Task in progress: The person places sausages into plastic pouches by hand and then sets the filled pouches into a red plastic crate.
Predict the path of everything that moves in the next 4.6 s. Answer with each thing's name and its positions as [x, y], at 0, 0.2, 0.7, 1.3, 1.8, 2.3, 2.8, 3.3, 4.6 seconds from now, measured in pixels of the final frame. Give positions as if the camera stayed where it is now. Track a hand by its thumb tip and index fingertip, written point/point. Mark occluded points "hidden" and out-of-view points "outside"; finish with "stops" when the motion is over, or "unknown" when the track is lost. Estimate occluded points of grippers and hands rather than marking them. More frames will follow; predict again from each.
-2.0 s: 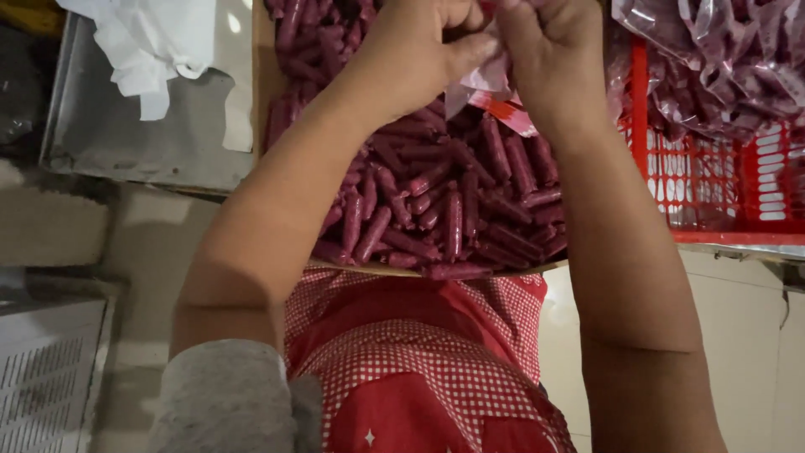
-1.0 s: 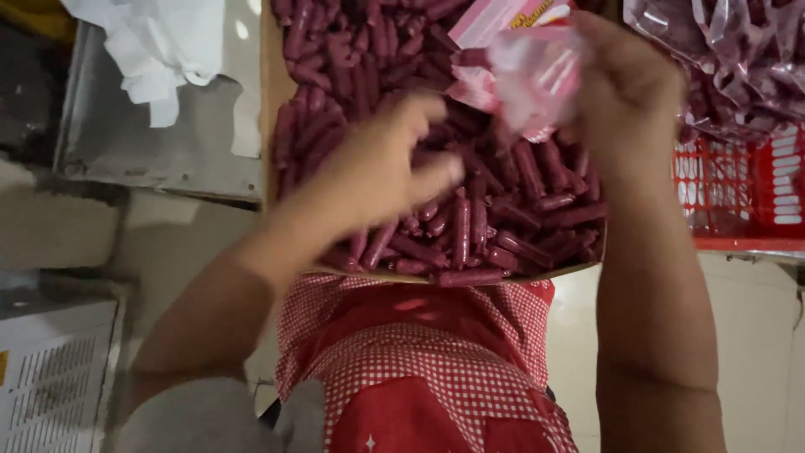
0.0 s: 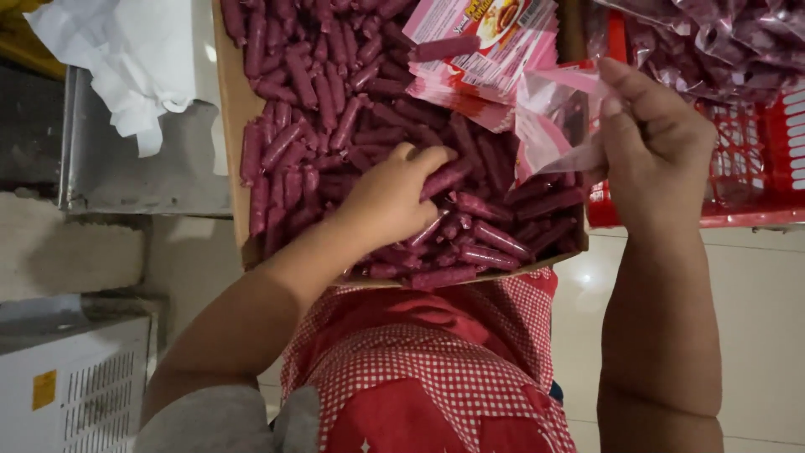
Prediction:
pink printed plastic pouch: [560, 121] [544, 118] [502, 107] [447, 115] [417, 114] [414, 107] [488, 95] [495, 88] [442, 107]
handful of red sausages: [438, 182] [414, 166] [371, 176] [378, 156] [358, 138] [421, 122] [494, 121] [501, 114] [449, 131]
handful of red sausages: hidden hidden hidden hidden hidden hidden hidden [426, 147] [437, 62]
left hand: [423, 210]/[450, 156] [403, 174]/[427, 141] [380, 165]/[402, 123] [394, 137]/[425, 92] [399, 110]/[401, 64] outside [364, 175]/[359, 152] [443, 146]/[424, 132] outside
right hand: [610, 102]/[599, 66] [582, 90]/[579, 61] [536, 78]/[527, 54] [450, 77]/[431, 51] [409, 57]/[396, 43] [434, 37]/[416, 63] [527, 26]/[494, 30] [532, 22]/[508, 20] [459, 29]/[468, 84]

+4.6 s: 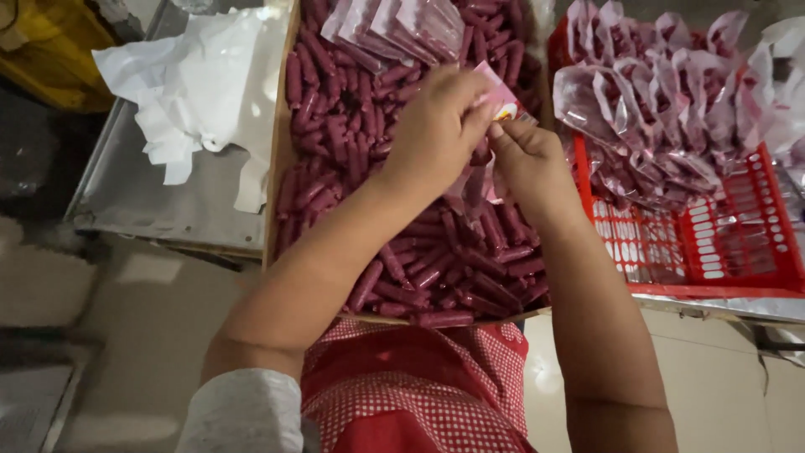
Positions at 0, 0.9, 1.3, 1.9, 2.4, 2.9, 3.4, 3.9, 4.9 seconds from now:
pink printed plastic pouch: [475, 176] [478, 150] [475, 137] [488, 125] [489, 126] [488, 137] [488, 133] [492, 138] [459, 150]
handful of red sausages: [475, 195] [478, 171] [467, 164] [476, 140] [476, 142] [474, 154] [480, 146] [488, 147] [452, 161]
handful of red sausages: [479, 145] [483, 150] [479, 143] [490, 121] [491, 127] [487, 140] [494, 129] [501, 131] [463, 145]
single red sausage: hidden hidden hidden [385, 149] [449, 56] [503, 123] [512, 114] [521, 116] [479, 128]
left hand: [490, 103]/[490, 94] [458, 137]/[487, 103] [448, 150]/[461, 132] [391, 128]/[393, 127] [431, 52]/[435, 20] [482, 97]/[488, 90] [478, 154]/[477, 146] [473, 152]/[462, 151] [473, 115]/[470, 119]
right hand: [491, 127]/[494, 163] [554, 104]/[544, 75] [505, 142]/[494, 147] [512, 138]/[507, 117] [554, 126]/[498, 113] [520, 146]/[494, 126] [502, 155]/[498, 124] [519, 146]/[504, 130] [505, 126]/[477, 123]

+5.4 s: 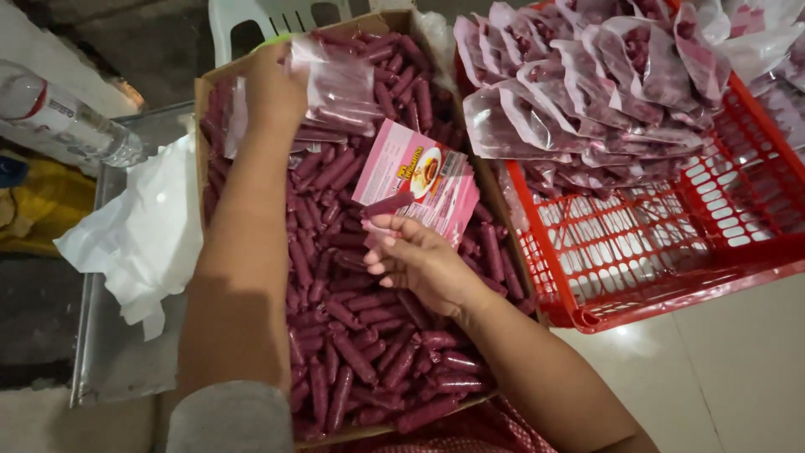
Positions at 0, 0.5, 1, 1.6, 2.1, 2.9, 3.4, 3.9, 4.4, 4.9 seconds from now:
pink printed plastic pouch: [409, 170] [417, 176] [355, 188] [324, 338] [302, 295] [299, 314] [309, 287] [335, 242] [338, 241] [359, 225]
left hand: [300, 68]/[287, 41] [386, 175]/[371, 166] [323, 152]/[339, 140] [359, 288]/[354, 282] [359, 251]/[348, 244] [361, 273]/[357, 242] [359, 248]/[354, 218] [372, 256]/[366, 225] [370, 220]/[322, 175] [365, 204]/[362, 197]
right hand: [382, 240]/[371, 227] [379, 251]/[366, 235] [388, 252]/[372, 231] [371, 305]/[367, 277] [389, 222]/[383, 248] [361, 228]/[372, 257] [358, 228]/[366, 244] [389, 196]/[404, 206] [398, 187]/[397, 185] [430, 193]/[419, 168]

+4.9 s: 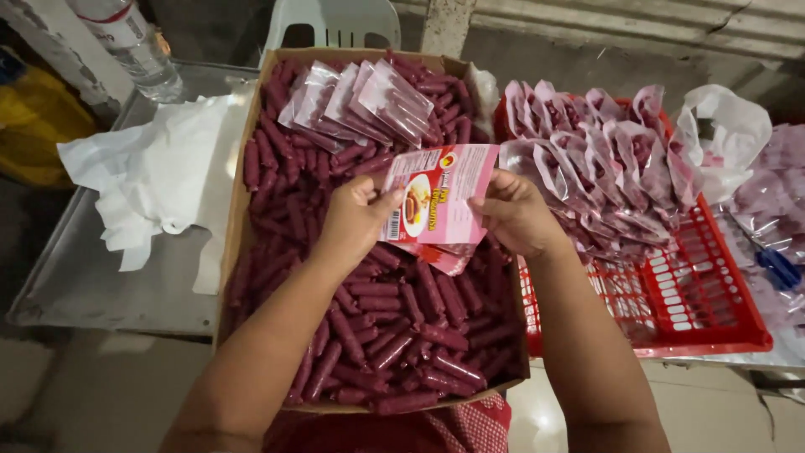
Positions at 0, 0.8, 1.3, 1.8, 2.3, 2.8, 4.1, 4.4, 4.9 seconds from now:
pink printed plastic pouch: [438, 194] [450, 180] [416, 200] [421, 235] [397, 204] [413, 195] [228, 120] [188, 189] [206, 189]
left hand: [409, 195]/[405, 190] [411, 197]/[408, 209] [383, 200]/[378, 214] [381, 204]/[379, 213] [370, 196]/[365, 207] [390, 213]/[390, 208] [190, 145]/[192, 133] [179, 207]/[176, 217] [223, 154]/[214, 131]
right hand: [469, 201]/[466, 178] [461, 179]/[466, 196] [437, 215]/[435, 211] [435, 225]/[435, 217] [426, 216]/[435, 222] [447, 199]/[443, 192] [474, 183]/[472, 171] [447, 239]/[447, 217] [438, 222]/[439, 221]

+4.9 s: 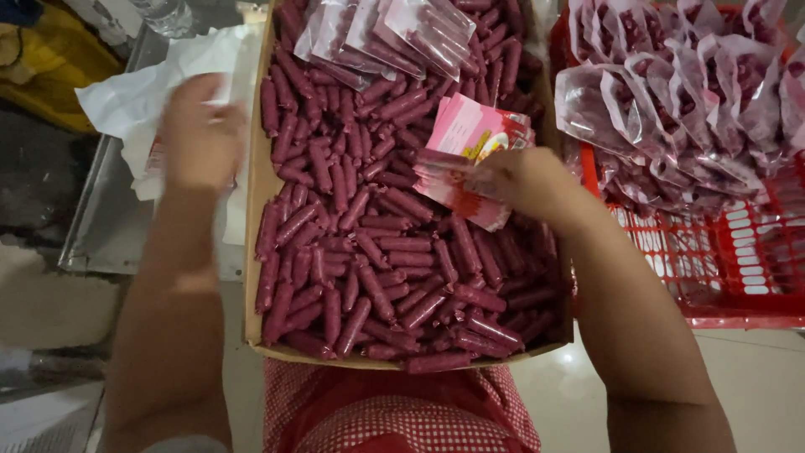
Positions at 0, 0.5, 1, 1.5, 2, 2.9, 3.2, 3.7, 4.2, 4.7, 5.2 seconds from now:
pink printed plastic pouch: [478, 141] [514, 132] [480, 105] [511, 113] [491, 184] [524, 131] [512, 139] [504, 149] [503, 148] [520, 143] [507, 136]
handful of red sausages: hidden hidden hidden hidden hidden [412, 218] [414, 219] [419, 215] [406, 203] [423, 252] [408, 213]
left hand: [232, 106]/[220, 78] [459, 160]/[449, 91] [456, 133]/[442, 137] [508, 153]/[510, 122] [516, 165]/[506, 140] [387, 237]/[416, 208] [376, 229]/[407, 214] [403, 232]/[413, 213] [387, 229]/[399, 207] [398, 262]/[415, 247] [407, 245]/[412, 213]
right hand: [476, 180]/[477, 178] [562, 127]/[555, 117] [544, 115]/[549, 95] [522, 122]/[509, 130] [506, 136]/[503, 149] [559, 108]/[552, 103] [549, 121]/[543, 112] [546, 131]/[536, 128] [548, 129]/[537, 129] [563, 133]/[571, 116] [543, 104]/[543, 83]

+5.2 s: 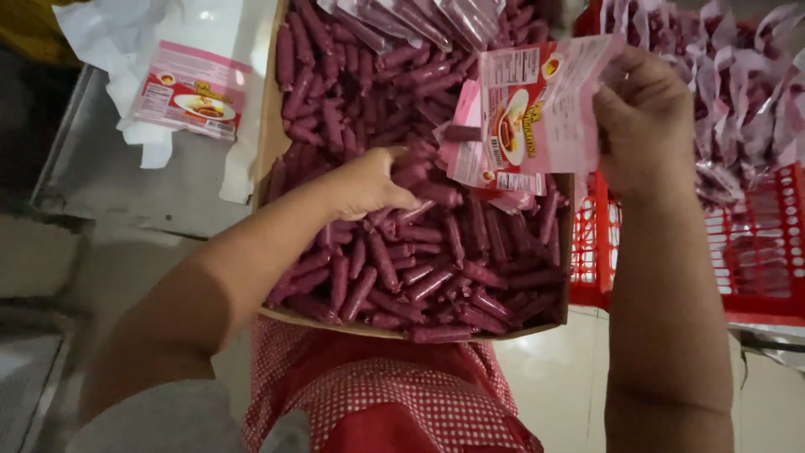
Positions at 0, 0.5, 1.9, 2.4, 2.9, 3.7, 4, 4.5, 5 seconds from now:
pink printed plastic pouch: [543, 108] [454, 142] [434, 138] [440, 142] [434, 152] [458, 146] [460, 133] [507, 103] [531, 82]
handful of red sausages: [421, 179] [390, 159] [396, 125] [411, 129] [427, 142] [456, 162] [456, 145] [503, 113] [524, 93]
left hand: [419, 210]/[425, 180] [408, 172]/[392, 153] [390, 155]/[385, 130] [413, 143]/[404, 117] [431, 134]/[422, 112] [453, 125]/[478, 96] [458, 143]/[487, 95] [492, 93]/[509, 47] [490, 24]/outside
right hand: [581, 80]/[585, 58] [459, 113]/[442, 102] [442, 99]/[433, 88] [450, 100]/[439, 89] [438, 104]/[426, 94] [503, 185]/[476, 92] [456, 145]/[452, 120] [518, 98]/[510, 94] [601, 57]/[539, 52]

